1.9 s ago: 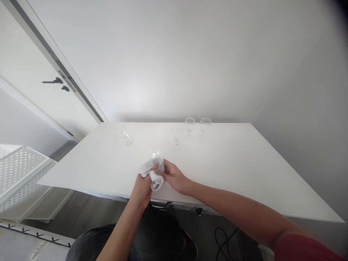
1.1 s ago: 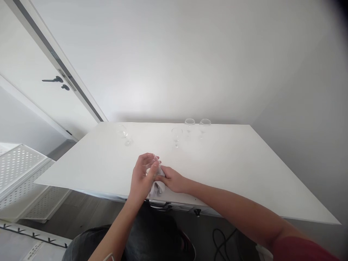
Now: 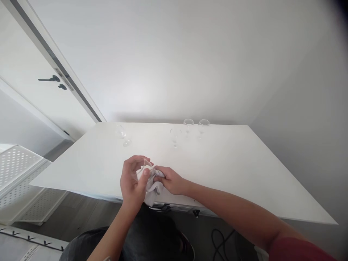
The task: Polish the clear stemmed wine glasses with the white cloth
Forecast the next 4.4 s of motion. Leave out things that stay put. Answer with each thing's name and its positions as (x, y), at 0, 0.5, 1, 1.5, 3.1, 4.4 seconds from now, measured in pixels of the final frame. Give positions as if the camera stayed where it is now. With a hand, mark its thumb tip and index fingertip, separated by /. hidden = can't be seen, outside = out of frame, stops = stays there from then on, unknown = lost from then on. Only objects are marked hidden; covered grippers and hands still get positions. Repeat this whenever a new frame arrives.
white cloth: (152, 181) (161, 177) (155, 170) (162, 176) hidden (160, 150)
clear stemmed wine glass: (144, 170) (157, 195) (149, 191) (148, 185) (190, 143) (188, 139)
clear stemmed wine glass: (123, 135) (123, 135) (123, 135) (123, 135) (123, 135) (138, 158)
left hand: (146, 166)/(143, 160) (170, 204)/(160, 183) (164, 198)/(149, 179) (163, 192)/(153, 175) (118, 147)/(107, 149) (141, 162)/(137, 151)
right hand: (154, 177)/(153, 179) (159, 163)/(156, 176) (156, 172)/(149, 170) (154, 176)/(156, 177) (187, 169)/(183, 164) (164, 157)/(163, 154)

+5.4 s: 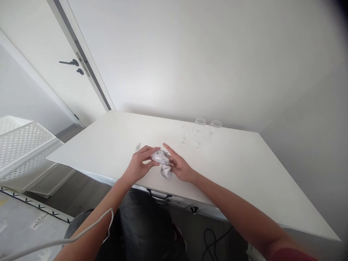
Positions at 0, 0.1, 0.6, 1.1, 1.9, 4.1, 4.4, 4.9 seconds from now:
white cloth: (163, 162) (171, 158) (164, 174) (170, 159) (175, 152) (169, 165) (171, 163) (166, 163)
clear stemmed wine glass: (154, 154) (156, 156) (156, 167) (160, 157) (153, 151) (167, 155) (171, 150) (155, 160)
left hand: (159, 161)/(159, 150) (159, 160)/(160, 150) (160, 161)/(158, 171) (161, 160)/(161, 153) (152, 162)/(151, 168) (164, 176)/(167, 182) (157, 155)/(156, 149) (162, 155)/(153, 149)
right hand: (165, 164)/(164, 142) (168, 158)/(172, 139) (165, 174)/(154, 160) (171, 158)/(167, 142) (174, 157)/(175, 156) (165, 169)/(164, 152) (166, 165)/(165, 162) (170, 167)/(164, 159)

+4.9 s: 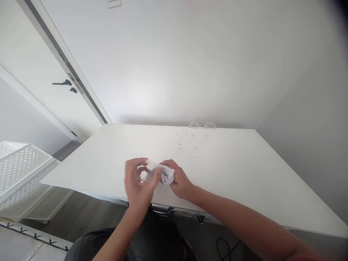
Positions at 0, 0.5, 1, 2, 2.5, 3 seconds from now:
white cloth: (162, 174) (152, 198) (168, 216) (166, 170) (167, 172) hidden
clear stemmed wine glass: (148, 174) (155, 179) (154, 186) (147, 182) (157, 183) (162, 171)
left hand: (155, 168)/(146, 162) (167, 177)/(162, 170) (166, 198)/(166, 178) (161, 176)/(151, 168) (172, 186)/(165, 171) (176, 174)/(169, 161)
right hand: (167, 178)/(159, 170) (164, 194)/(157, 190) (168, 209)/(163, 215) (168, 166)/(166, 169) (165, 169)/(169, 172) (164, 178)/(159, 176)

